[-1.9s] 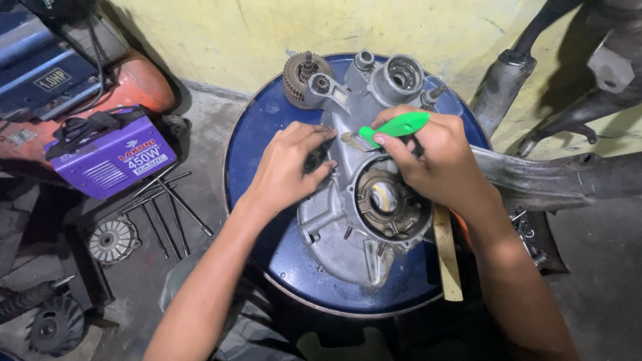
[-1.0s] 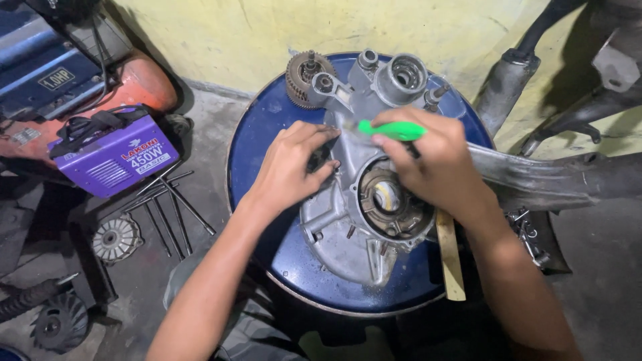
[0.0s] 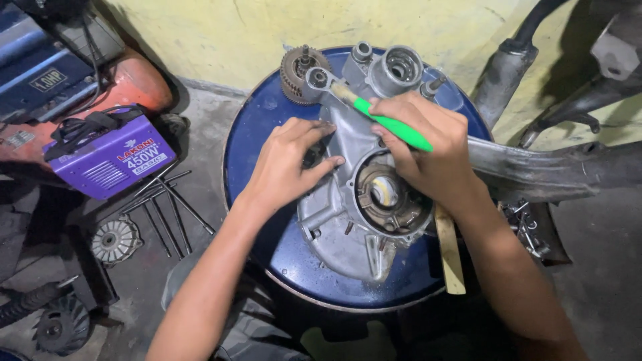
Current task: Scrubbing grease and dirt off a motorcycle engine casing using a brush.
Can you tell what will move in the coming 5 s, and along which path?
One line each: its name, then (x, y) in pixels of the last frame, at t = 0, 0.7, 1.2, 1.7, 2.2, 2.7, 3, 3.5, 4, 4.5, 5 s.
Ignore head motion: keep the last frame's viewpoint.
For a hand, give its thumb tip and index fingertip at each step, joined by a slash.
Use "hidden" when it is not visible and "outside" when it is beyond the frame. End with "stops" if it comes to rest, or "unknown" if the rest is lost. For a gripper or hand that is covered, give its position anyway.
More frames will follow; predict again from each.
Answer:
green-handled paintbrush: (380, 116) (386, 125) (394, 127) (454, 97) (377, 136) (467, 88) (501, 71) (544, 48) (510, 53) (466, 60) (357, 114)
left hand: (337, 161)/(334, 132) (336, 162)/(334, 131) (338, 161)/(334, 130) (352, 163)/(357, 153) (338, 155)/(342, 145) (332, 156)/(335, 134) (332, 153)/(330, 132) (339, 155)/(332, 137) (339, 156)/(332, 137) (338, 157)/(331, 135) (332, 159)/(331, 140)
right hand: (374, 123)/(370, 116) (375, 132)/(378, 141) (380, 129)/(388, 145) (439, 98)/(435, 91) (371, 144)/(370, 138) (446, 128)/(454, 90) (500, 62)/(497, 60) (535, 32)/(542, 30) (503, 43)/(508, 36) (469, 69)/(458, 60) (356, 127)/(347, 124)

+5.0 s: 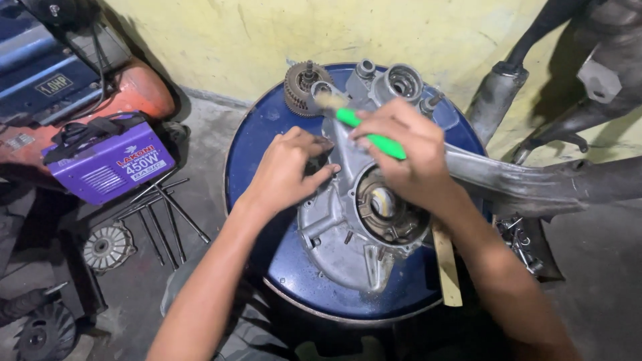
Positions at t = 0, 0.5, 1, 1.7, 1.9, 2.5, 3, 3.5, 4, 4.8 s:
green-handled paintbrush: (361, 126) (355, 128) (348, 136) (349, 130) (382, 120) (346, 142) (352, 143) (305, 157) (292, 154) (291, 168)
left hand: (333, 170)/(333, 151) (334, 172)/(331, 152) (333, 176)/(330, 155) (332, 176)/(328, 157) (333, 176)/(329, 157) (300, 151)/(302, 140) (350, 160)/(336, 124) (329, 137)/(333, 136) (309, 148)/(310, 148) (302, 180)/(304, 166)
right hand: (360, 138)/(351, 135) (358, 158)/(338, 153) (346, 154)/(338, 154) (357, 146)/(344, 141) (379, 135)/(373, 128) (348, 153)/(341, 139) (337, 147)/(346, 137) (364, 142)/(359, 123) (398, 123)/(393, 126) (400, 167)/(382, 167)

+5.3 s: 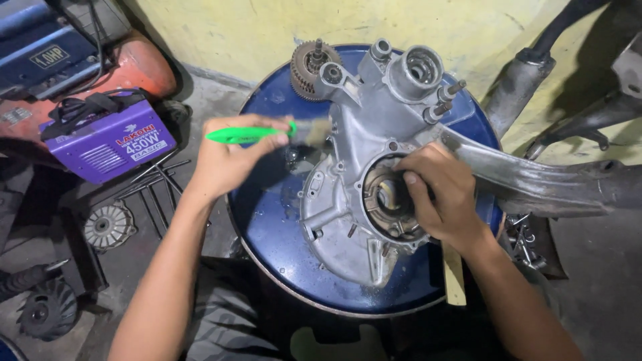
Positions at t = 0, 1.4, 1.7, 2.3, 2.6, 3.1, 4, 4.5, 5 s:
green-handled paintbrush: (269, 132) (291, 181) (284, 162) (289, 167) (289, 159) (279, 145) (282, 131) (269, 114) (278, 122)
left hand: (294, 140)/(293, 131) (301, 188)/(304, 185) (299, 164)/(299, 166) (301, 171)/(301, 169) (294, 163)/(293, 166) (285, 150)/(288, 144) (292, 131)/(293, 127) (273, 105)/(273, 100) (294, 124)/(294, 120)
right hand: (408, 166)/(391, 167) (403, 171)/(388, 169) (401, 172)/(386, 170) (402, 172)/(387, 171) (403, 172)/(386, 170) (400, 175)/(385, 173) (400, 176)/(385, 172) (399, 175)/(382, 175) (399, 178)/(384, 178)

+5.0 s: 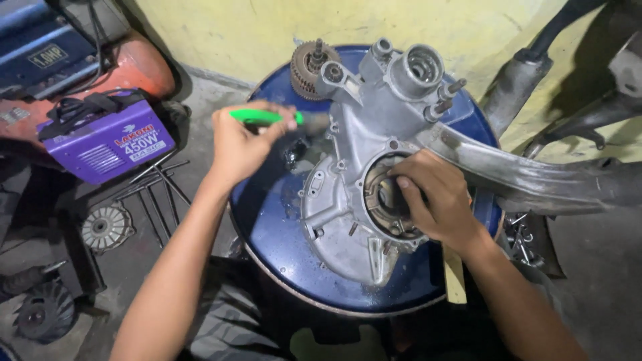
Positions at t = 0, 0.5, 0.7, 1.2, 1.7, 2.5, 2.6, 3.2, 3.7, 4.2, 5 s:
green-handled paintbrush: (280, 118) (273, 112) (287, 131) (287, 113) (280, 104) (286, 77) (278, 78) (315, 103) (302, 91) (317, 93) (285, 71)
left hand: (295, 121)/(295, 117) (290, 113)/(289, 109) (305, 134)/(303, 124) (298, 109)/(296, 101) (287, 97)/(285, 90) (293, 76)/(284, 69) (287, 75)/(276, 65) (334, 97)/(327, 100) (324, 90)/(324, 104) (325, 95)/(335, 102) (297, 64)/(288, 55)

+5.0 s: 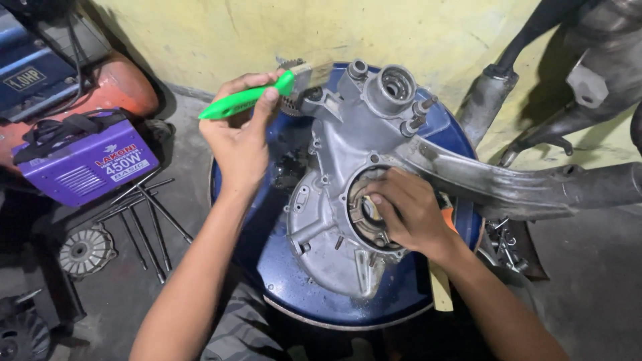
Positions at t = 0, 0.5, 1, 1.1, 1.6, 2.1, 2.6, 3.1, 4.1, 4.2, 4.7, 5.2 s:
green-handled paintbrush: (267, 92) (294, 102) (277, 102) (286, 104) (288, 105) (314, 127) (261, 90) (254, 90) (286, 133) (288, 136) (265, 129) (262, 129)
left hand: (278, 86)/(269, 78) (302, 100)/(296, 89) (285, 100)/(279, 91) (294, 104)/(290, 93) (302, 107)/(296, 98) (325, 126)/(323, 120) (269, 87)/(263, 80) (264, 84)/(261, 81) (296, 129)/(294, 133) (295, 135)/(294, 134) (275, 130)/(270, 122) (271, 128)/(271, 128)

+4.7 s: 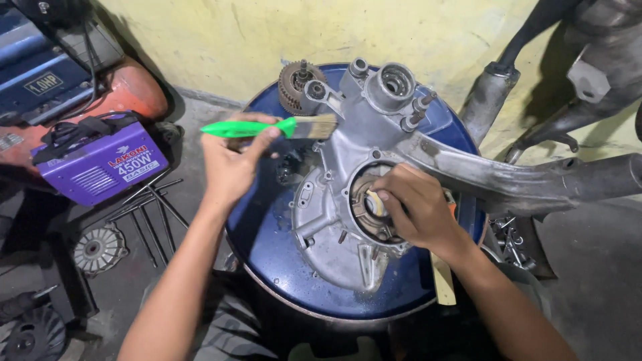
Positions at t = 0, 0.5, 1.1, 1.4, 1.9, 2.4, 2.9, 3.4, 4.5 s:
green-handled paintbrush: (270, 128) (266, 127) (272, 117) (277, 128) (267, 121) (264, 123) (293, 147) (291, 153) (285, 135)
left hand: (279, 129)/(274, 121) (275, 127)/(275, 127) (276, 123)/(273, 114) (286, 132)/(285, 124) (274, 120)/(275, 123) (270, 127)/(272, 125) (295, 146)/(297, 150) (297, 151)/(295, 153) (287, 141)/(295, 145)

